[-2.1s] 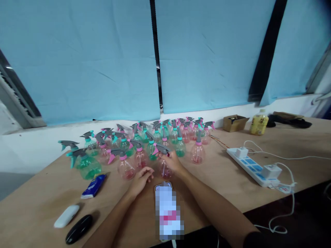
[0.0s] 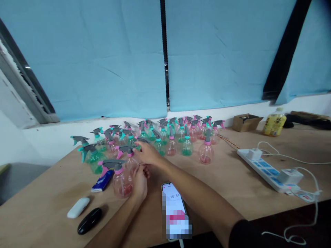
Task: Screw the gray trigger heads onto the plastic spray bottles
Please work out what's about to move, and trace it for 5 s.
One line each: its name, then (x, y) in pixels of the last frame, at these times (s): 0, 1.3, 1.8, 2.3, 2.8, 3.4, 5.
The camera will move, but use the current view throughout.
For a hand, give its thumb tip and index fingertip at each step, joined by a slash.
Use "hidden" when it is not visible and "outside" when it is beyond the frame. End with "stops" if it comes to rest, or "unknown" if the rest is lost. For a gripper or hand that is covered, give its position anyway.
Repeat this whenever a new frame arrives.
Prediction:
pink spray bottle with gray trigger: (131, 161) (172, 158) (172, 160) (172, 160) (172, 161) (172, 161) hidden
left hand: (146, 167)/(146, 168) (158, 165)/(159, 172) (158, 165)/(160, 172) (161, 167)/(162, 174) (161, 168)/(162, 175) (162, 168)/(163, 175) (157, 168)/(159, 175)
right hand: (134, 150)/(133, 145) (165, 148)/(166, 143) (167, 153)/(163, 152) stops

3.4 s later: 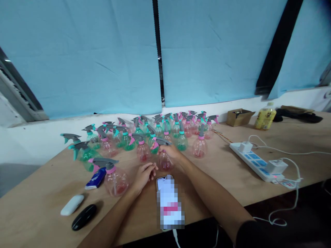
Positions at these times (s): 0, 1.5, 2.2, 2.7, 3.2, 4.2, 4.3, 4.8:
pink spray bottle with gray trigger: (165, 156) hidden (130, 160) (126, 160) stops
pink spray bottle with gray trigger: (143, 149) (143, 149) (143, 149) (143, 149) (143, 151) (164, 159) stops
left hand: (156, 164)/(157, 170) (151, 164)/(153, 170) (141, 157)/(143, 160) (138, 158)/(139, 159) (138, 159)/(139, 158) (146, 161)/(148, 162) (149, 163)/(151, 165) (154, 164)/(155, 167)

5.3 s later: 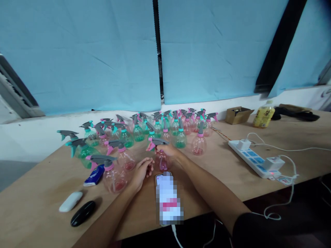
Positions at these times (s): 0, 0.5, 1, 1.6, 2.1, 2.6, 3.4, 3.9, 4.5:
pink spray bottle with gray trigger: (162, 156) (162, 157) (160, 155) (156, 151) (145, 150) (139, 146) stops
green spray bottle with gray trigger: (153, 137) (153, 137) (153, 137) (153, 137) (153, 137) (153, 137) (156, 150) (157, 153) (161, 155)
left hand: (152, 159)/(153, 164) (152, 159)/(153, 164) (153, 160)/(153, 164) (154, 160)/(156, 164) (151, 160)/(152, 156) (150, 160)/(144, 150) (150, 159)/(144, 150) (150, 160)/(148, 154) (151, 160)/(151, 158)
right hand: (157, 150)/(152, 150) (157, 150)/(151, 149) (155, 147)/(152, 145) (152, 147)/(154, 138) (147, 151)/(146, 142) (149, 143)/(148, 134) (153, 142)/(156, 142) (151, 145)/(152, 136) (155, 148)/(150, 147)

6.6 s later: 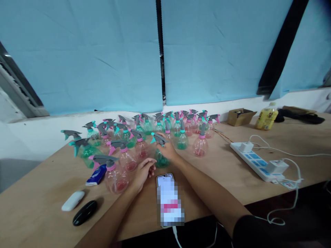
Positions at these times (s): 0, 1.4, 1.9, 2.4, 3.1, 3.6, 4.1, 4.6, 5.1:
green spray bottle with gray trigger: (162, 153) (155, 142) stops
pink spray bottle with gray trigger: (168, 136) (168, 136) (169, 138) (168, 144) (167, 152) stops
right hand: (157, 144)/(156, 137) (168, 142)/(165, 134) (167, 141)/(164, 135) (166, 140)/(171, 133) (163, 146)/(160, 146) (163, 148)/(161, 148) (163, 148)/(160, 149) (162, 148)/(158, 148) (161, 146)/(157, 143)

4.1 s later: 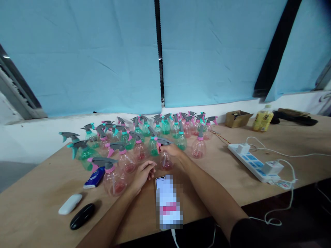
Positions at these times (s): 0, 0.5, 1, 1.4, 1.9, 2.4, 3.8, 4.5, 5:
pink spray bottle with gray trigger: (166, 156) (166, 155) (166, 155) (169, 146) (167, 142) (167, 138) stops
green spray bottle with gray trigger: (181, 140) (181, 140) (181, 140) (181, 140) (181, 140) (181, 140) (175, 148) (166, 158) (166, 158)
right hand: (162, 150)/(159, 151) (161, 150)/(157, 149) (160, 147)/(156, 145) (166, 145)/(170, 134) (165, 143)/(170, 135) (167, 147)/(169, 137) (174, 140)/(176, 132) (161, 150)/(158, 151) (161, 150)/(158, 152)

